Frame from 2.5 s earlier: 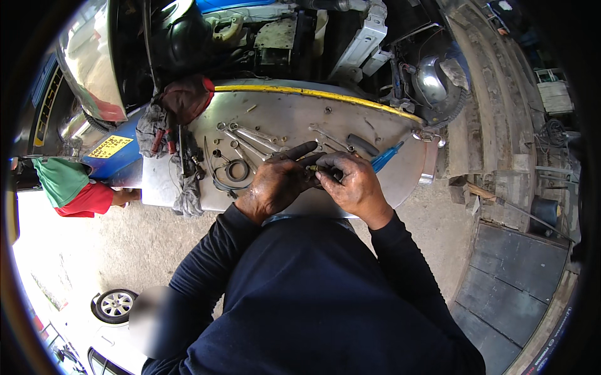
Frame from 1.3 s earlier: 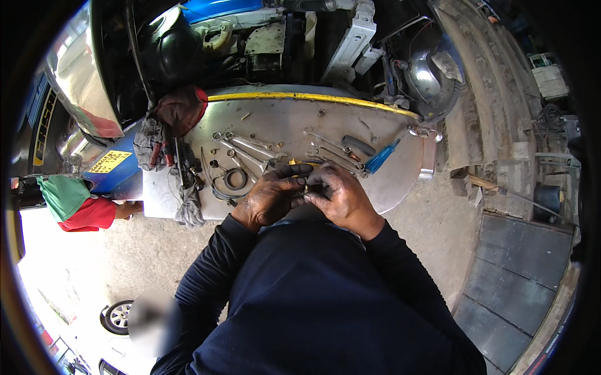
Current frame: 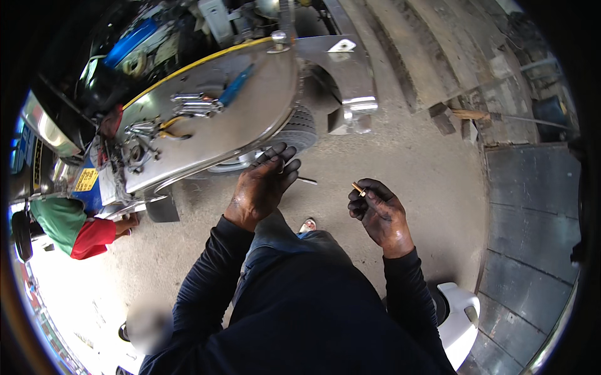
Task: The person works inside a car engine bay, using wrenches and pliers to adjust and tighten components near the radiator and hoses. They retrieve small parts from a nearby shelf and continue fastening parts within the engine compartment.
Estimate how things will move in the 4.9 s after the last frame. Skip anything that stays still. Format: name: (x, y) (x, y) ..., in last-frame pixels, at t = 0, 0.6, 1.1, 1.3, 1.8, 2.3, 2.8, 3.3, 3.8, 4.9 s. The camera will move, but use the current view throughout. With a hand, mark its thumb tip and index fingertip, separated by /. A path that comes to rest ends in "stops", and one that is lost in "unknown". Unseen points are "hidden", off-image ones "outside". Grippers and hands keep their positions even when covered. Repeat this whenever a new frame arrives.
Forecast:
small copper bolt: (359, 189) (425, 200) hidden hidden hidden hidden hidden hidden hidden hidden
small black component: (281, 166) (390, 163) (460, 96) (473, 67) (486, 31) (500, 10) outside hidden hidden (566, 114)
left hand: (276, 156)/(284, 146) (395, 162)/(399, 161) (465, 94)/(462, 95) (479, 72)/(477, 75) (488, 31)/(487, 32) (505, 18)/(504, 18) (496, 3)/(496, 4) unknown
right hand: (372, 192)/(361, 183) (426, 200)/(423, 197) (449, 209)/(446, 210) (480, 145)/(477, 145) (498, 103)/(496, 106) (505, 78)/(504, 81) (510, 47)/(508, 49) (528, 65)/(526, 67) unknown

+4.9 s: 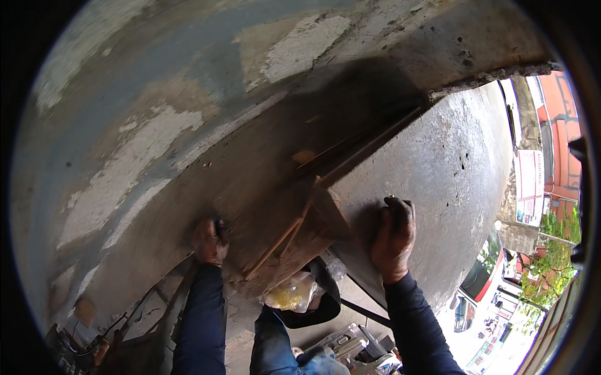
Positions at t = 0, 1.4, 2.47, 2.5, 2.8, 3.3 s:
small black component: (221, 228) outside hidden hidden hidden hidden
left hand: (218, 222)/(212, 222) outside outside outside outside outside
right hand: (388, 212)/(388, 200) (385, 158)/(385, 149) unknown

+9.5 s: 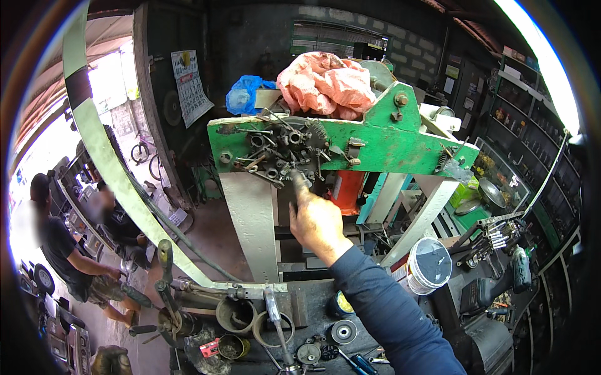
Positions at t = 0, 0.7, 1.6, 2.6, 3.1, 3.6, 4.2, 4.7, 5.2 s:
left hand: (118, 353)/(115, 350) (127, 344)/(128, 340) outside unknown
right hand: (294, 207)/(300, 172) (348, 189)/(358, 161) outside unknown

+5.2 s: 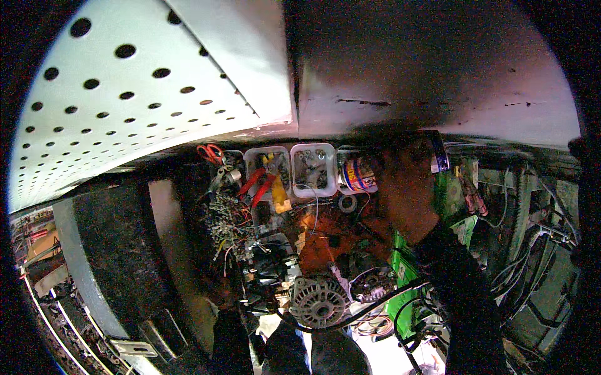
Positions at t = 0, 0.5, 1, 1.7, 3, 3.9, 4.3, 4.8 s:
blue and white spray can: (393, 166) (389, 243) (333, 241) stops
red-handled pliers: (256, 185) (256, 185) (256, 185) (276, 198) (279, 217) stops
yellow utility knife: (279, 191) (279, 191) (274, 185) hidden (306, 227) stops
left hand: (217, 266)/(201, 259) (215, 266)/(200, 258) (219, 268)/(205, 261) (220, 267)/(212, 268) (224, 273)/(212, 268) (234, 265)/(218, 261) (226, 274)/(212, 268) (219, 271)/(214, 268)
right hand: (381, 179)/(375, 150) (379, 244)/(370, 219) (285, 222)/(264, 189) (289, 210)/(277, 185) (293, 180)/(278, 168) (281, 183)/(269, 174) (298, 173)/(295, 163) (273, 186)/(279, 183)

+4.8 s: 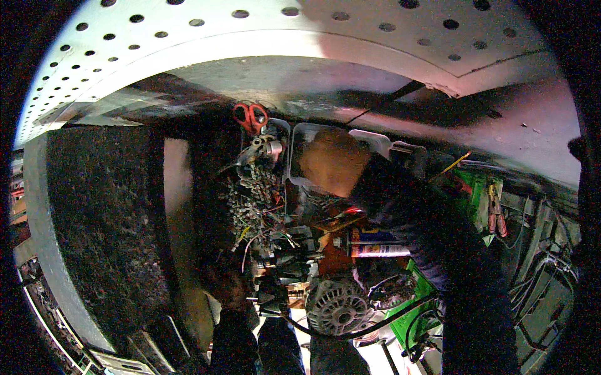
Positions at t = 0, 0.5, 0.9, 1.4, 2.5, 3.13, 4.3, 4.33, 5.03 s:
left hand: (227, 258)/(219, 252) (232, 255)/(220, 250) (237, 251)/(224, 245) (235, 257)/(220, 251) (230, 260)/(217, 255) stops
right hand: (313, 170)/(320, 168) (310, 167)/(315, 163) (318, 172)/(322, 168) (343, 167)/(345, 155) (341, 174)/(346, 170) (313, 156)/(319, 153) (339, 143)/(335, 137) (338, 144)/(333, 138) (314, 167)/(319, 163)

